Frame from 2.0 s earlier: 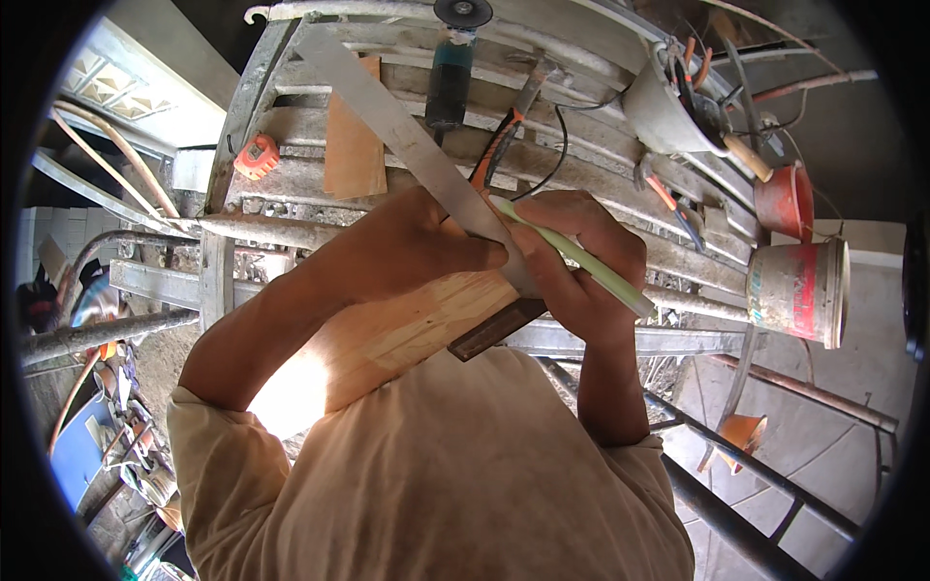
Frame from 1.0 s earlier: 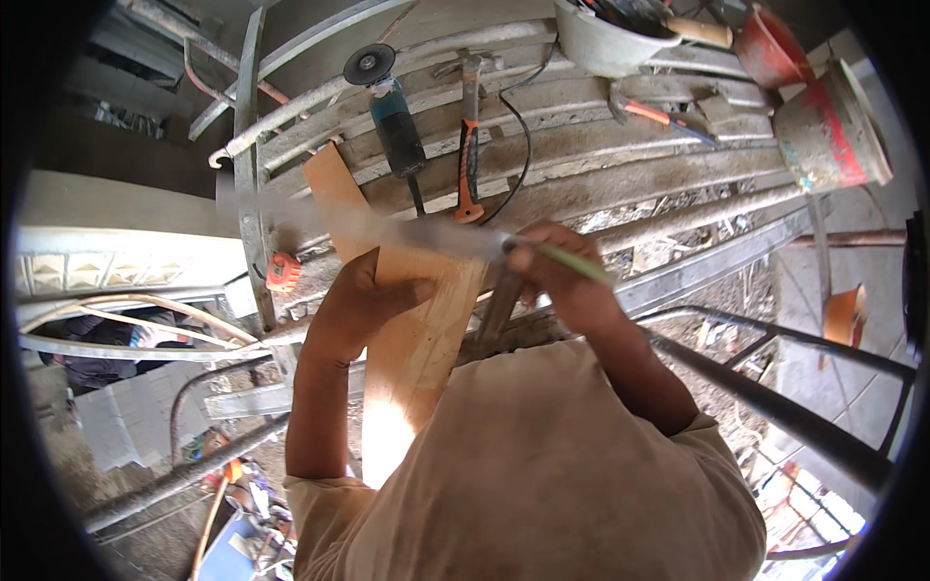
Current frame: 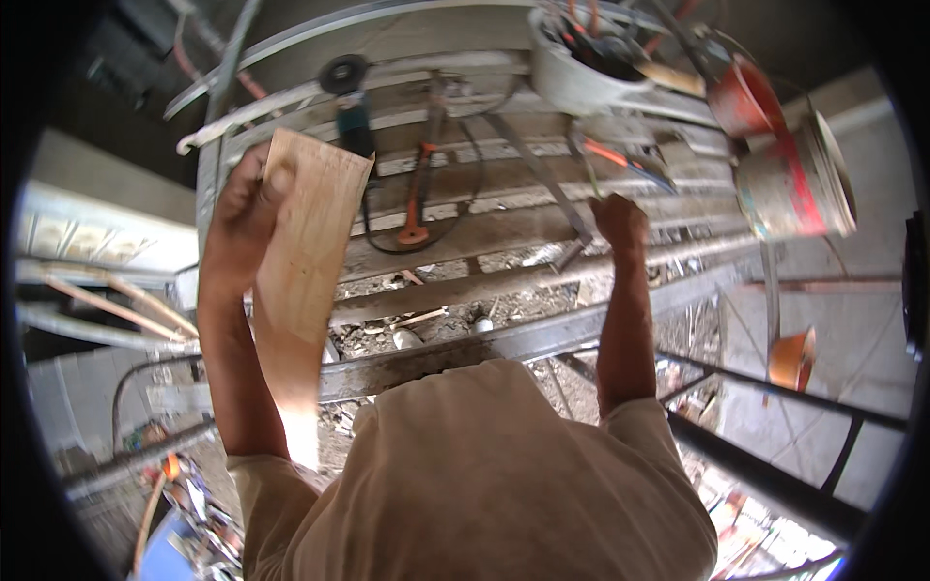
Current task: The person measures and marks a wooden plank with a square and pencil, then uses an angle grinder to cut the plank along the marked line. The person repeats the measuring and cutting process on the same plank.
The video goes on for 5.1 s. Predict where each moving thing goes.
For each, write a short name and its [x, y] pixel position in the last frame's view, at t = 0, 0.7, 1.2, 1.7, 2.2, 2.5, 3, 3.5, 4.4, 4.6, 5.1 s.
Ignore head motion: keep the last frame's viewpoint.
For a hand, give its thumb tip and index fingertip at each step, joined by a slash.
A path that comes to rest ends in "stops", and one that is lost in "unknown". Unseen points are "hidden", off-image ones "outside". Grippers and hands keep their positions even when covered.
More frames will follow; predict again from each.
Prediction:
long wooden plank: [301, 276] [249, 359] [294, 352] [291, 324] [291, 324] [291, 324] [291, 324] [301, 394] [382, 408] stops
light green pencil: [593, 174] [527, 208] hidden hidden hidden hidden hidden hidden hidden hidden hidden
teal and black angle grinder: [352, 116] [366, 128] [382, 158] [538, 216] [549, 209] [525, 214] [517, 191] [460, 182] [428, 257] stops
left hand: [288, 174]/[295, 142] [282, 265]/[285, 229] [360, 242]/[358, 213] [564, 305]/[520, 247] [566, 294]/[526, 242] [553, 297]/[513, 244] [438, 270]/[402, 217] [363, 309]/[288, 266] [401, 321]/[329, 306] stops
right hand: [590, 198]/[609, 210] [350, 136]/[393, 120] [407, 141]/[418, 116] [574, 193]/[562, 167] [599, 182]/[549, 166] [583, 181]/[527, 170] [517, 139]/[506, 152] [473, 140]/[465, 155] [462, 249]/[458, 235] stops

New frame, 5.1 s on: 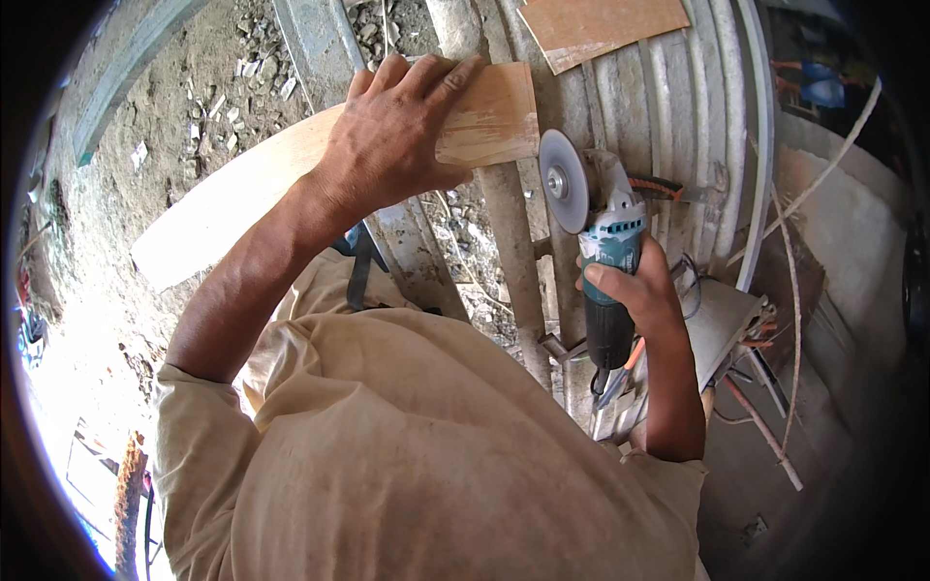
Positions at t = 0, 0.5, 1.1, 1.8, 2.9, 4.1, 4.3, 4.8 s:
teal and black angle grinder: [609, 251] [608, 250] [606, 248] [605, 243] [606, 232] [606, 215] stops
right hand: [594, 269]/[593, 238] [593, 267]/[592, 237] [591, 264]/[592, 232] [587, 260]/[587, 225] [587, 248]/[588, 218] [588, 228]/[590, 198] stops

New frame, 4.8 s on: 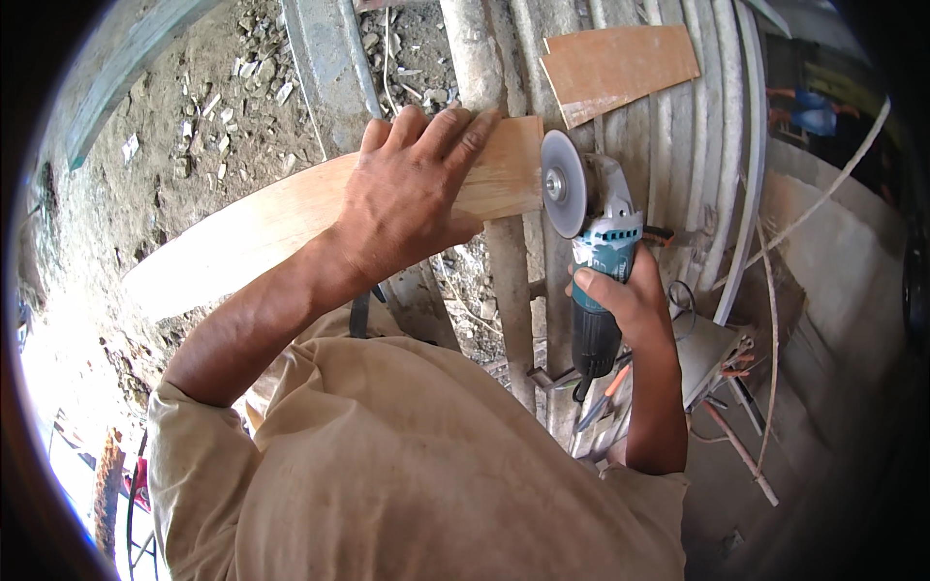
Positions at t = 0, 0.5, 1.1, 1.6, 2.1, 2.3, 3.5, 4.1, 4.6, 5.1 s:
long wooden plank: [317, 206] [318, 205] [319, 208] [318, 209] [320, 210] [319, 212] [489, 90] [489, 90] hidden hidden
teal and black angle grinder: [603, 261] [603, 255] [606, 247] [606, 240] [609, 238] [608, 238] [664, 320] [700, 261] [677, 157] [691, 156]
left hand: [466, 216]/[494, 109] [467, 219]/[496, 108] [468, 219]/[495, 111] [472, 222]/[499, 112] [475, 223]/[501, 112] [476, 223]/[503, 112] [590, 386]/[575, 359] [578, 288]/[670, 228] unknown
right hand: [585, 274]/[588, 240] [587, 268]/[589, 235] [589, 258]/[593, 229] [589, 253]/[591, 230] [591, 251]/[592, 229] [592, 250]/[592, 224] [672, 303]/[663, 291] [684, 240]/[684, 243] [667, 139]/[666, 167] [664, 122]/[679, 175]

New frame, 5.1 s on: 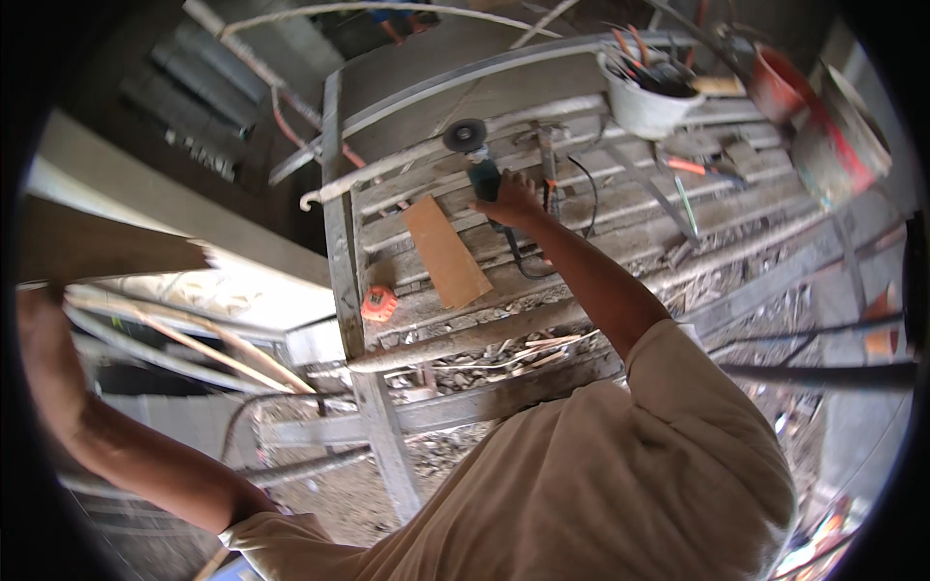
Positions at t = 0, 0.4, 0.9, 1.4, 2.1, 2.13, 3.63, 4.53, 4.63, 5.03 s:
long wooden plank: [94, 244] [425, 271] [461, 288] stops
metal try square: [654, 195] [654, 195] [666, 195] [625, 228] hidden hidden [607, 216] stops
light green pencil: [686, 205] [686, 205] [686, 205] [686, 205] [683, 184] [684, 186] [622, 333] [577, 322] [572, 323] [561, 362]
orange tape measure: [378, 304] [378, 304] [378, 304] [378, 304] [378, 304] [378, 304] [522, 467] [494, 420] [490, 422] [556, 401]
right hand: [472, 206]/[506, 172] [656, 241]/[656, 232] [686, 234]/[711, 241] [655, 271]/[649, 271] [682, 201]/[694, 193] [684, 198]/[694, 193] [594, 367]/[600, 358] [559, 333]/[561, 332] [558, 332]/[560, 331] [551, 383]/[539, 346]

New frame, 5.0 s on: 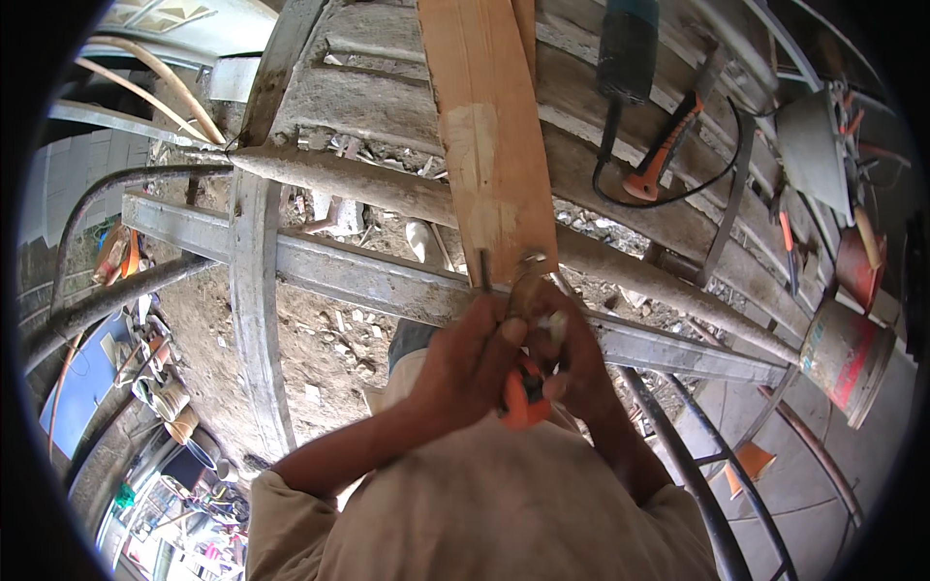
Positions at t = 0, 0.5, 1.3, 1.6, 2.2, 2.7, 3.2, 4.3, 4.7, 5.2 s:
light green pencil: [555, 331] [576, 311] [602, 286] [583, 275] [612, 295] [514, 267] [489, 249] [458, 272] [451, 274] [497, 249]
orange tape measure: [523, 392] [583, 400] [388, 355] [376, 342] [362, 326] [355, 338] stops
left hand: [516, 334]/[522, 328] [518, 351]/[521, 324] [470, 306]/[460, 324] [461, 301]/[446, 326] [446, 282]/[429, 299] [435, 280]/[419, 291] [435, 277]/[421, 271] [433, 270]/[421, 280] [435, 266]/[422, 274] [438, 289]/[428, 292]
right hand: [534, 367]/[539, 281] [561, 371]/[560, 365] [565, 281]/[561, 276] [554, 276]/[551, 281] [665, 238]/[606, 234] [539, 215]/[537, 196] [488, 215]/[495, 222] [475, 261]/[490, 257] [474, 263]/[487, 257] [535, 214]/[522, 210]

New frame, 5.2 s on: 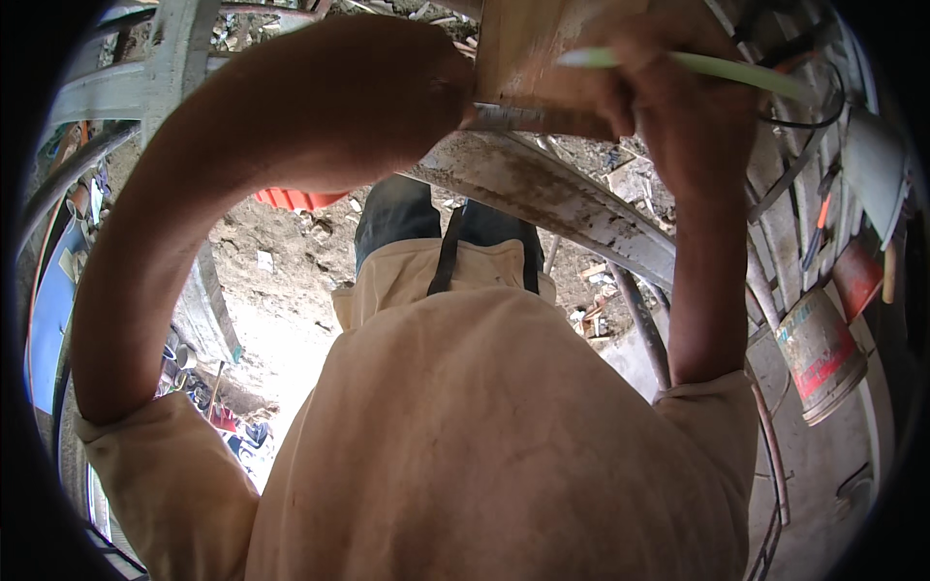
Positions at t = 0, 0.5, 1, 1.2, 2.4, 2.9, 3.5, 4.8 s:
metal try square: [792, 174] [792, 174] [787, 120] [793, 129] [656, 37] [566, 15] [484, 9] outside
light green pencil: [690, 64] [775, 289] [765, 150] [775, 159] [712, 47] outside outside outside
orange tape measure: [301, 192] [367, 233] hidden hidden hidden hidden hidden hidden
left hand: [452, 127]/[430, 133] [313, 191]/[368, 109] unknown
right hand: [658, 52]/[624, 42] [787, 274]/[786, 234] [757, 149]/[764, 160] [758, 154]/[761, 165] [657, 58]/[656, 72] outside outside outside

